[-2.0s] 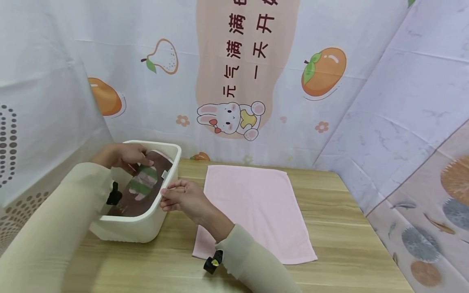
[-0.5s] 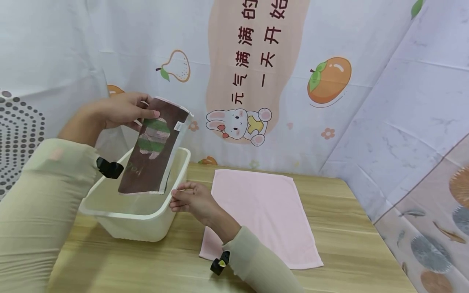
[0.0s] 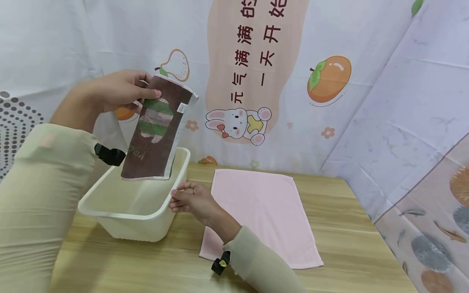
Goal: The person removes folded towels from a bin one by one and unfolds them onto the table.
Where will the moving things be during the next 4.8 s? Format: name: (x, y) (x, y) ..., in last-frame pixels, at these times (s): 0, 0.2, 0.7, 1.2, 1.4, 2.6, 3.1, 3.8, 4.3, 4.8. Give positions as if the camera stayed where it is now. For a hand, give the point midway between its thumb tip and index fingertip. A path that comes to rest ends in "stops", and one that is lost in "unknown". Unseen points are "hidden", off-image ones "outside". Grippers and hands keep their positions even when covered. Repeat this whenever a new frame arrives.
brown and green striped panda towel: (156, 129) (162, 126) (180, 124) (214, 139) (228, 147) (262, 212) (252, 217) (252, 217) (252, 217) (257, 216)
left hand: (156, 92) (161, 88) (181, 87) (215, 104) (230, 113) (259, 180) (239, 195) (239, 201) stops
right hand: (168, 194) (169, 194) (199, 189) (241, 183) (256, 180) unknown

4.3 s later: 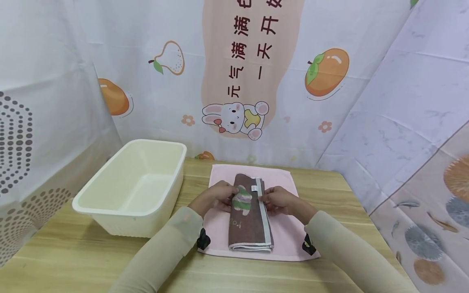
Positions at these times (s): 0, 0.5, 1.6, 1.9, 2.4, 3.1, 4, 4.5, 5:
brown and green striped panda towel: (249, 212) (254, 210) (264, 212) (283, 214) (323, 222) (334, 229) (333, 227) stops
left hand: (237, 195) (238, 197) (250, 197) (269, 199) (307, 206) (313, 215) (359, 247) (363, 257) (356, 250)
right hand: (258, 200) (264, 200) (271, 202) (291, 203) (331, 212) (345, 219) (350, 227) stops

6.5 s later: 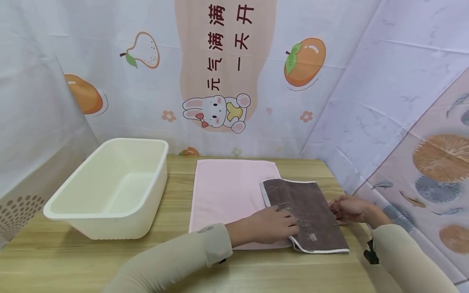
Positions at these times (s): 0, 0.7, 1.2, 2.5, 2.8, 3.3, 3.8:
brown and green striped panda towel: (304, 215) (299, 215) (299, 215) (302, 209) (294, 202) (265, 203) (240, 213)
left hand: (293, 236) (269, 241) (267, 205) (271, 185) (262, 178) (233, 180) (206, 189)
right hand: (329, 212) (329, 211) (324, 205) (323, 201) (317, 194) (291, 191) (269, 199)

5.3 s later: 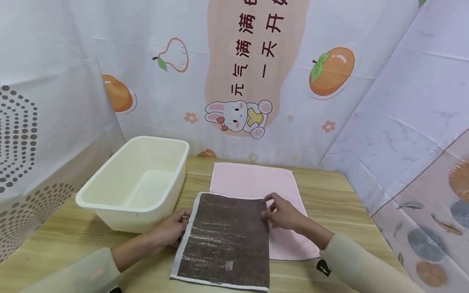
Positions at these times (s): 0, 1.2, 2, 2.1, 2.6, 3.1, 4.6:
brown and green striped panda towel: (226, 239) (225, 241) (228, 241) (230, 240) (239, 238) (262, 239) (268, 242)
left hand: (188, 222) (190, 226) (189, 228) (189, 228) (189, 228) (189, 228) (215, 218)
right hand: (261, 211) (194, 227) (236, 226) (244, 225) (290, 229) (333, 234) (305, 214)

